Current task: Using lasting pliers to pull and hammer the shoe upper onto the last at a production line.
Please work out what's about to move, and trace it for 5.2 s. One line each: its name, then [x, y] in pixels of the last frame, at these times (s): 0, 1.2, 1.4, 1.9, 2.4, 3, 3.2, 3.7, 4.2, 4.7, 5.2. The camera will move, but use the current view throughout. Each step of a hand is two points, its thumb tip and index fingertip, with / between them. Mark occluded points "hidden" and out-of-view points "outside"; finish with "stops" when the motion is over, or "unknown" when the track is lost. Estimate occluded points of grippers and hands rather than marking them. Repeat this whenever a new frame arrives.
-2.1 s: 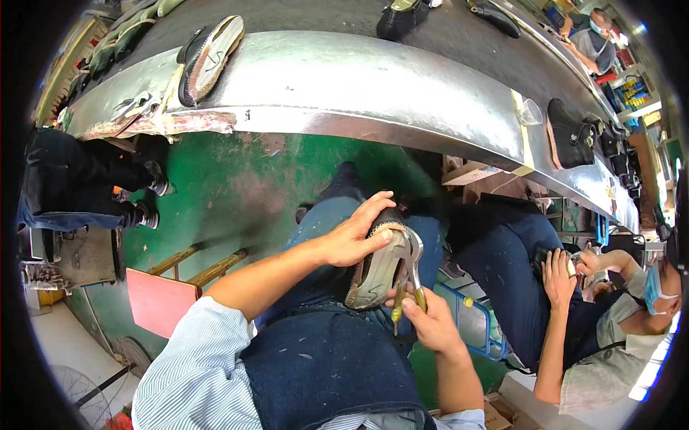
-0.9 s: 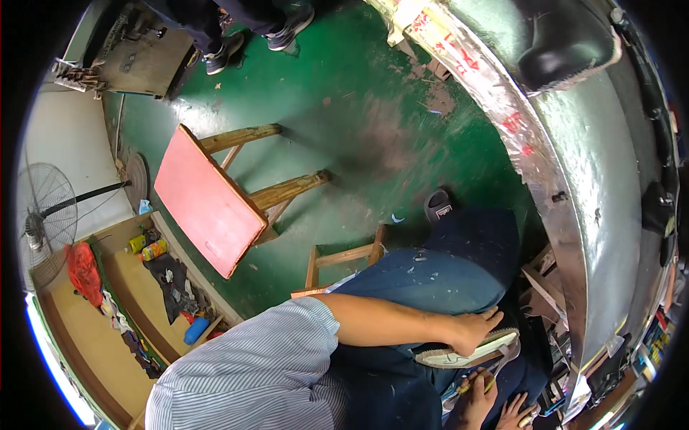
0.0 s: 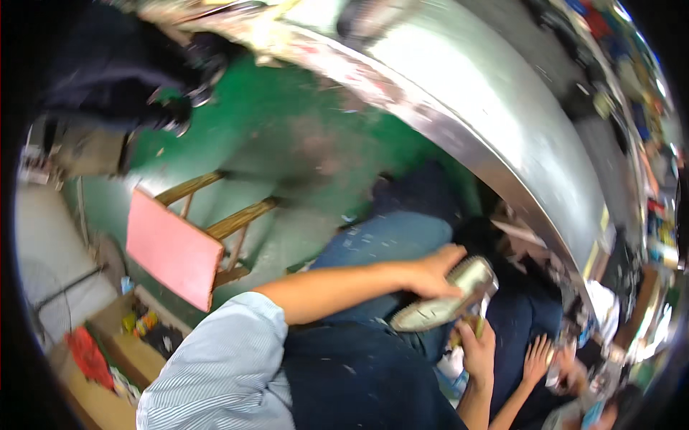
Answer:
black fur-trimmed boot on a last: [444, 298] [449, 301] [473, 311] [462, 321] [462, 318] [461, 320] [462, 318] [472, 306] [444, 295] [454, 301] [458, 298]
yellow-handled lasting pliers: [478, 312] [453, 322] [447, 358] [501, 349] [488, 298] [503, 331] [504, 336] [489, 344] [464, 340] [457, 327] [461, 314]
left hand: [454, 294]/[466, 250] [469, 292]/[484, 268] [460, 338]/[494, 304] [439, 346]/[486, 286] [438, 352]/[480, 286] [452, 309]/[455, 285] [457, 298]/[455, 271] [480, 295]/[476, 267] [467, 294]/[460, 261] [444, 296]/[446, 284] [442, 302]/[449, 286]
right hand: [461, 324]/[459, 325] [444, 345]/[453, 328] [437, 379]/[448, 353] [453, 381]/[482, 339] [447, 348]/[495, 292] [498, 341]/[488, 319] [496, 344]/[488, 321] [484, 352]/[481, 324] [453, 351]/[456, 334] [455, 345]/[444, 334] [451, 329]/[450, 324]

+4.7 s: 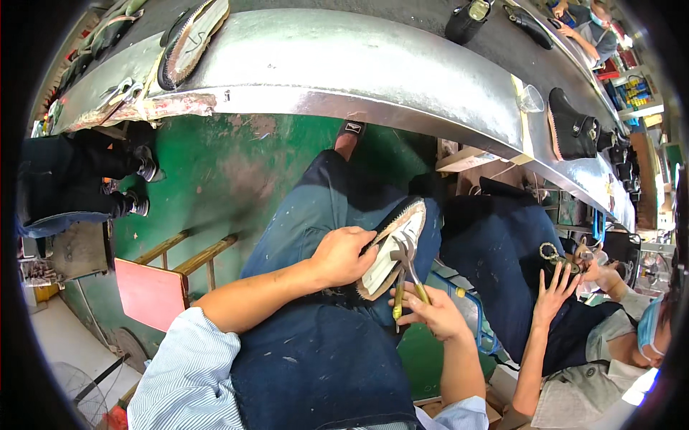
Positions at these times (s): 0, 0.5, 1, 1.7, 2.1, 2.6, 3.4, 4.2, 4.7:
yellow-handled lasting pliers: [407, 275] [409, 261] [421, 287] [400, 272] [410, 269] [409, 259] [404, 255] [412, 286] [407, 251]
left hand: [373, 248]/[374, 235] [374, 254]/[377, 236] [385, 278]/[386, 265] [367, 245]/[371, 227] [389, 249]/[376, 206] [387, 250]/[395, 213] [387, 248]/[368, 207] [370, 279]/[366, 227] [374, 279]/[371, 227]
right hand: [410, 295]/[399, 289] [405, 281]/[403, 277] [427, 309]/[433, 279] [402, 291]/[406, 285] [409, 298]/[406, 287] [401, 277]/[393, 274] [408, 270]/[411, 267] [409, 301]/[404, 303] [407, 273]/[412, 267]

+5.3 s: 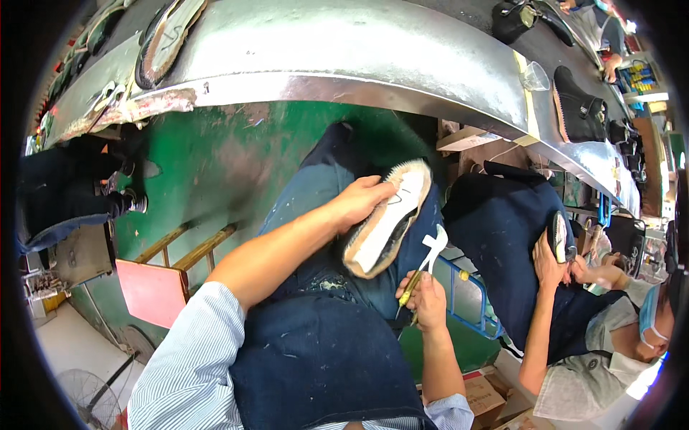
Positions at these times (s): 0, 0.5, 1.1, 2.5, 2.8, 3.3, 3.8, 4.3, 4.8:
black fur-trimmed boot on a last: [386, 219] [361, 230] [376, 232] [382, 233] [383, 236] [380, 230] [378, 237] stops
yellow-handled lasting pliers: [424, 267] [414, 215] [408, 273] [392, 270] [399, 275] [405, 243] [408, 216] [402, 248] [391, 275]
left hand: [398, 186]/[397, 191] [364, 228]/[352, 204] [373, 267]/[358, 206] [356, 221]/[358, 214] [365, 227]/[362, 210] [370, 242]/[371, 212] [378, 249]/[392, 217] [354, 262]/[346, 228] [358, 272]/[351, 234]
right hand: [429, 270]/[409, 273] [407, 221]/[396, 225] [407, 302]/[409, 284] [394, 290]/[400, 275] [401, 303]/[405, 280] [406, 258]/[414, 244] [416, 233]/[421, 235] [409, 266]/[412, 268] [396, 289]/[401, 283]

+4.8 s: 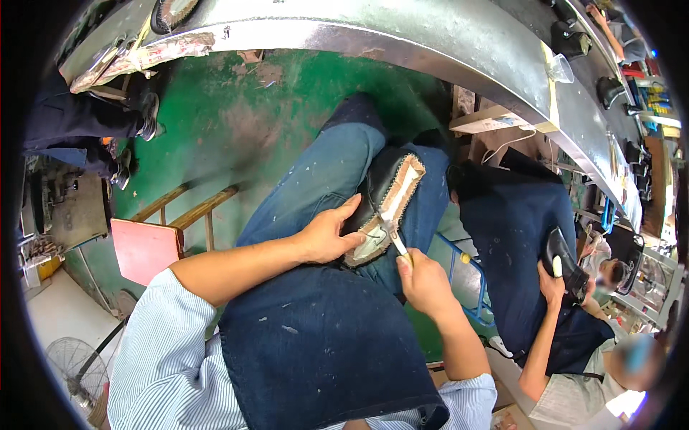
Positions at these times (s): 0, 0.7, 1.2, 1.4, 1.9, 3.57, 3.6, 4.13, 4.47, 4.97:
black fur-trimmed boot on a last: [383, 207] [374, 194] [394, 170] [382, 172] [350, 189] [368, 215] [365, 211] outside [562, 16] [571, 42]
yellow-handled lasting pliers: [398, 245] [417, 246] [378, 277] [378, 277] [378, 277] [378, 277] [378, 277] [390, 268] [402, 240] hidden
left hand: [363, 239]/[359, 200] [379, 190]/[361, 176] [376, 214]/[379, 140] [365, 215]/[365, 143] [346, 211]/[351, 181] [338, 252]/[353, 194] [339, 249]/[351, 192] [482, 9]/outside [563, 26]/[551, 14] outside
right hand: [402, 260]/[406, 255] [411, 269]/[407, 275] [413, 210]/[413, 178] [402, 210]/[402, 180] [360, 245]/[371, 205] [427, 249]/[410, 240] [430, 244]/[414, 232] [407, 276]/[420, 259] [497, 258]/[501, 239] [563, 306]/[571, 286]

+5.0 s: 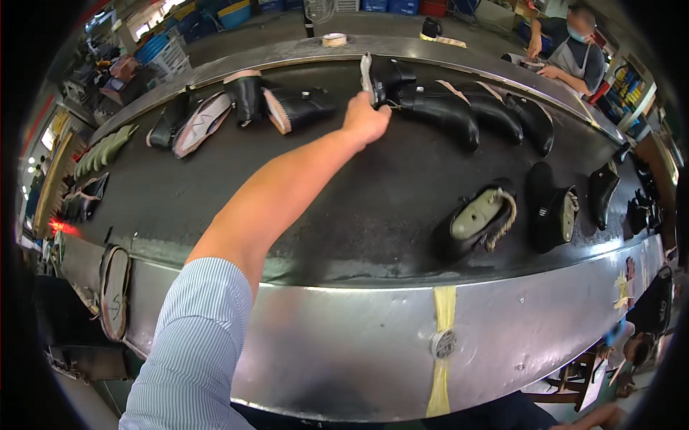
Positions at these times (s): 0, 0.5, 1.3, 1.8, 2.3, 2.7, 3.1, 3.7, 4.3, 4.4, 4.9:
yellow-handled lasting pliers: hidden hidden hidden hidden [328, 424] outside outside outside outside outside outside
black boot with marked white insole: [114, 292] [114, 292] [114, 292] [114, 292] [114, 292] [114, 292] [114, 292] [114, 292] [118, 259] [99, 265] [238, 413]
black buckled ankle boot: [388, 77] [388, 77] [380, 68] [333, 108] [145, 280] [139, 286] stops
black buckled ankle boot: [298, 109] [298, 109] [298, 109] [298, 109] [298, 109] [315, 104] [346, 133] [199, 319] stops
left hand: [391, 115]/[377, 99] [466, 148]/[466, 117] [396, 80]/[367, 72] [285, 121]/[297, 122] [132, 314]/[111, 282] [311, 104]/[295, 120] [340, 120]/[337, 119] [178, 306]/[173, 277] [111, 263]/[119, 264] [97, 277]/[108, 269] outside/[217, 392]
right hand: outside outside outside outside outside outside outside outside/[348, 426] outside outside outside

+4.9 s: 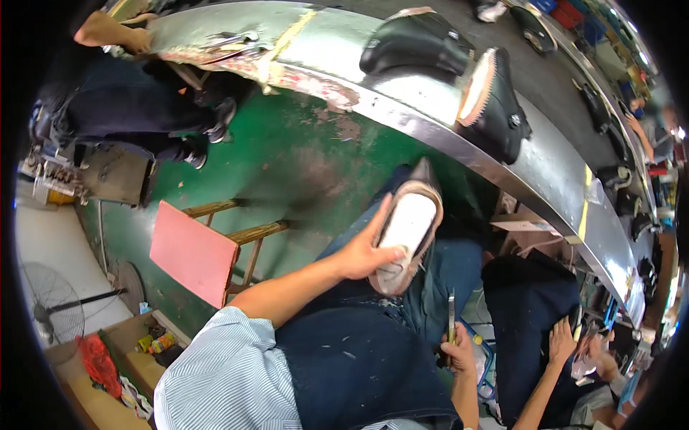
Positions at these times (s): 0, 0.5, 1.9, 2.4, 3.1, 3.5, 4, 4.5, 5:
yellow-handled lasting pliers: [451, 326] [481, 333] [445, 269] [448, 271] [473, 279] [460, 291] [467, 298] [457, 289] [475, 277]
black boot with marked white insole: [407, 234] [439, 278] [420, 264] [420, 267] [433, 274] [439, 280] [442, 288] [437, 281] [427, 271]
left hand: [405, 252]/[391, 203] [476, 268]/[468, 243] [411, 245]/[449, 212] [436, 246]/[452, 214] [438, 259]/[466, 230] [450, 267]/[470, 235] [448, 286]/[467, 242] [438, 271]/[463, 233] [460, 251]/[460, 230]
right hand: [443, 348]/[449, 329] [462, 346]/[469, 330] [439, 290]/[447, 277] [442, 294]/[447, 283] [460, 297]/[455, 297] [461, 307]/[443, 297] [464, 301]/[452, 304] [448, 301]/[439, 298] [469, 283]/[461, 280]

